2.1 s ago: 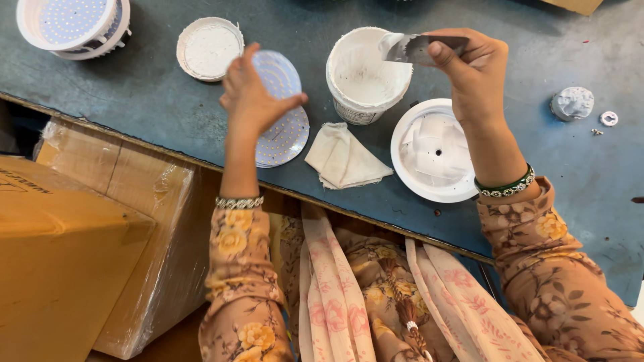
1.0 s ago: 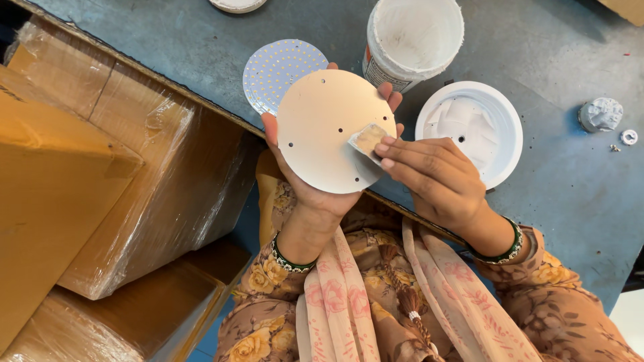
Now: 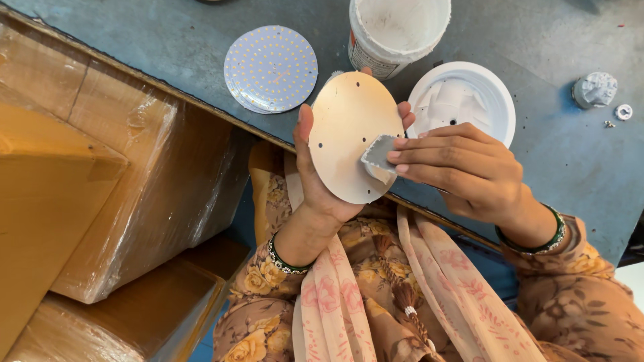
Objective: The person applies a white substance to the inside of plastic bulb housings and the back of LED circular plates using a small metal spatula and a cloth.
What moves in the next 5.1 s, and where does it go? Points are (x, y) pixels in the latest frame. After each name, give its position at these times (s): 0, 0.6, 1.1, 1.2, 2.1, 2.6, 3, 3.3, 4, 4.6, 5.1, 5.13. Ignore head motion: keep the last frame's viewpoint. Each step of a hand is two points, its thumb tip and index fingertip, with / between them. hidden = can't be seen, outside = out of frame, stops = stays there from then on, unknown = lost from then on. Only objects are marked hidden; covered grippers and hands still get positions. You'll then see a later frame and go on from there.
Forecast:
small metal spatula: (382, 154) (396, 151) (379, 151) (378, 155) (402, 126) (417, 153) (434, 124) (411, 131) (413, 99) (399, 85) (383, 101) (381, 100)
round LED plate: (356, 138) (361, 145) (352, 141) (348, 140) (370, 117) (365, 114) (384, 126) (371, 124) (351, 114) (356, 132) stops
left hand: (296, 110)/(365, 83) (303, 107)/(374, 90) (294, 102)/(363, 85) (290, 101)/(359, 83) (310, 84)/(381, 63) (303, 84)/(368, 64) (321, 96)/(395, 66) (307, 95)/(380, 67) (298, 118)/(341, 56) (340, 160)/(353, 92) (349, 167)/(339, 67) (347, 170)/(340, 74)
right hand: (429, 162)/(405, 164) (430, 158)/(416, 160) (418, 160)/(395, 162) (414, 166)/(396, 167) (445, 130)/(422, 131) (448, 170)/(437, 165) (478, 129)/(459, 133) (456, 138)/(431, 141) (435, 101)/(432, 90) (403, 86)/(404, 72) (386, 101)/(384, 86) (384, 103)/(383, 88)

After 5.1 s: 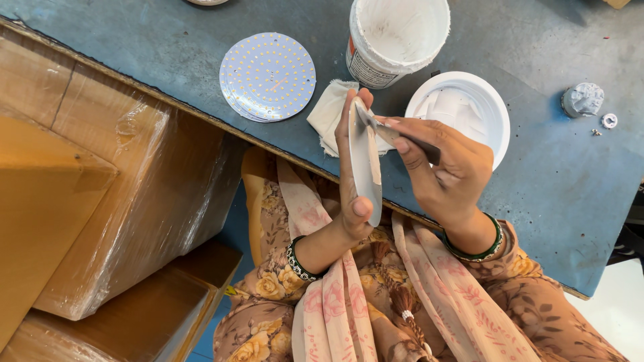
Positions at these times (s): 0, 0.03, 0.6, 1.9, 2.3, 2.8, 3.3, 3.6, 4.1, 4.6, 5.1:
small metal spatula: (394, 135) (393, 135) (375, 156) (399, 147) (404, 110) (402, 130) (405, 141) (376, 155) (380, 178) (378, 202) (417, 183)
round LED plate: (365, 161) (365, 161) (354, 160) (356, 152) (369, 159) (371, 140) (370, 136) (367, 144) (367, 154) (358, 154) (352, 136)
left hand: (364, 206)/(349, 97) (361, 207)/(349, 103) (332, 201)/(349, 111) (364, 174)/(350, 80) (348, 198)/(374, 146) (373, 180)/(350, 80) (372, 177)/(340, 77) (349, 184)/(346, 84) (323, 169)/(355, 103) (311, 153)/(342, 100) (284, 129)/(352, 78)
right hand: (398, 135)/(396, 121) (396, 137)/(395, 123) (391, 174)/(391, 166) (411, 149)/(408, 143) (426, 111)/(427, 101) (410, 132)/(409, 121) (407, 142)/(405, 129) (403, 170)/(400, 158) (398, 199)/(402, 188) (399, 223)/(395, 215) (454, 187)/(440, 186)

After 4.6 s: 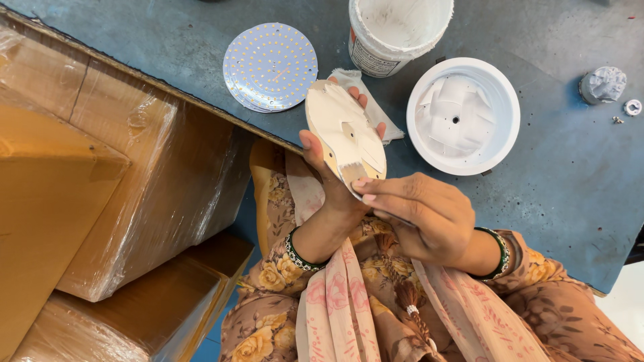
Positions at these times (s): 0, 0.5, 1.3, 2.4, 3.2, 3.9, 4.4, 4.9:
small metal spatula: (358, 181) (394, 162) (363, 164) (378, 134) (373, 164) (575, 100) (606, 107) (578, 107)
round LED plate: (345, 138) (337, 119) (339, 119) (319, 109) (308, 113) (450, 94) (493, 102) (473, 105)
left hand: (297, 135)/(332, 86) (269, 111)/(337, 63) (277, 117)/(337, 61) (278, 142)/(291, 45) (269, 151)/(263, 59) (449, 116)/(470, 45) (504, 165)/(533, 69) (447, 150)/(478, 118)
right hand: (381, 202)/(373, 193) (432, 166)/(414, 163) (387, 184)/(375, 173) (410, 130)/(400, 125) (427, 167)/(410, 164) (610, 107)/(597, 101) (641, 114)/(629, 103) (609, 107)/(597, 106)

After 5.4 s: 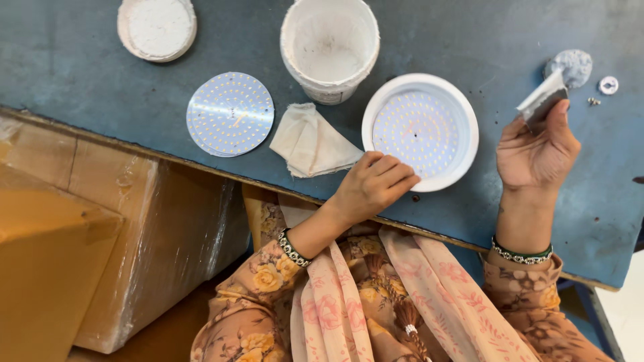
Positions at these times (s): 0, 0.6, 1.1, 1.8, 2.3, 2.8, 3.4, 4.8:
small metal spatula: (543, 99) (541, 81) (538, 63) (517, 75) (509, 90) (513, 99) (533, 91) (400, 128)
round LED plate: (416, 134) (119, 95) hidden hidden hidden hidden hidden hidden
white round bulb housing: (420, 132) (116, 92) hidden hidden hidden hidden hidden hidden
white round bulb housing: hidden hidden outside outside outside outside (414, 189) (411, 126)
left hand: (407, 185)/(418, 177) (144, 149)/(147, 135) unknown
right hand: (569, 103)/(559, 100) (556, 88)/(554, 87) (554, 67)/(548, 66) (538, 74)/(533, 72) (532, 89)/(527, 88) (537, 96)/(532, 93) (558, 91)/(549, 87) (402, 151)/(390, 135)

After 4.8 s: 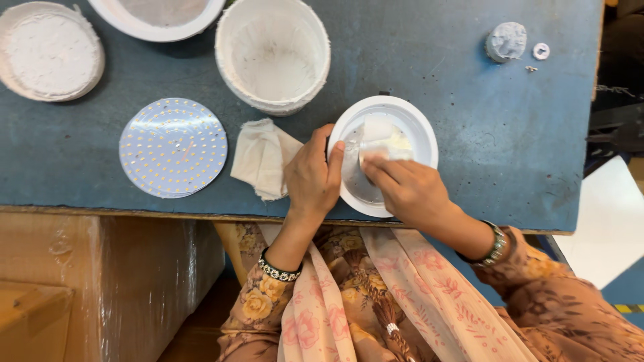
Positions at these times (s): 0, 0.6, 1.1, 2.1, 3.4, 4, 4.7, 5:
small metal spatula: (372, 157) (422, 79) (370, 81) (336, 108) (379, 73) (455, 83) (464, 88) (430, 105)
white round bulb housing: (383, 156) (388, 140) stops
white plastic paste tub: (273, 54) (273, 54) (315, 67) (336, 83) (327, 81) (289, 52) stops
left hand: (339, 140)/(335, 127) (316, 128)/(230, 96) (345, 113)/(265, 59) (348, 111)/(289, 71) (350, 120)/(279, 68) (341, 193)/(286, 155) (319, 265)/(325, 230) (316, 167)/(302, 140)
right hand: (378, 177)/(365, 166) (430, 83)/(435, 67) (379, 81)/(366, 70) (339, 110)/(331, 104) (405, 73)/(392, 61) (474, 81)/(460, 70) (485, 84)/(477, 77) (439, 102)/(438, 96)

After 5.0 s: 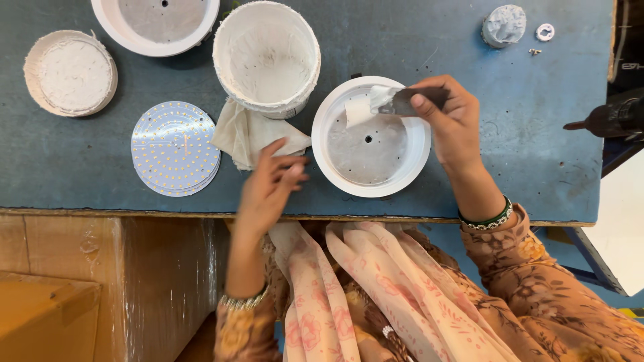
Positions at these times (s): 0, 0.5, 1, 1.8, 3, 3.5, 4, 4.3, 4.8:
small metal spatula: (404, 101) (356, 115) (363, 110) (377, 157) (392, 159) (388, 127) (378, 125) (357, 107) (333, 140)
left hand: (295, 167)/(285, 142) (326, 139)/(320, 116) (325, 139)/(316, 115) (320, 140)/(312, 118) (323, 138)/(314, 115) (324, 136)/(312, 114) (325, 139)/(315, 116) (327, 137)/(317, 113) (322, 135)/(314, 110)
right hand: (413, 97)/(411, 91) (378, 116)/(359, 107) (386, 116)/(367, 115) (392, 172)/(378, 157) (413, 159)/(392, 154) (406, 136)/(393, 127) (391, 131)/(383, 124) (362, 101)/(355, 95) (349, 148)/(334, 141)

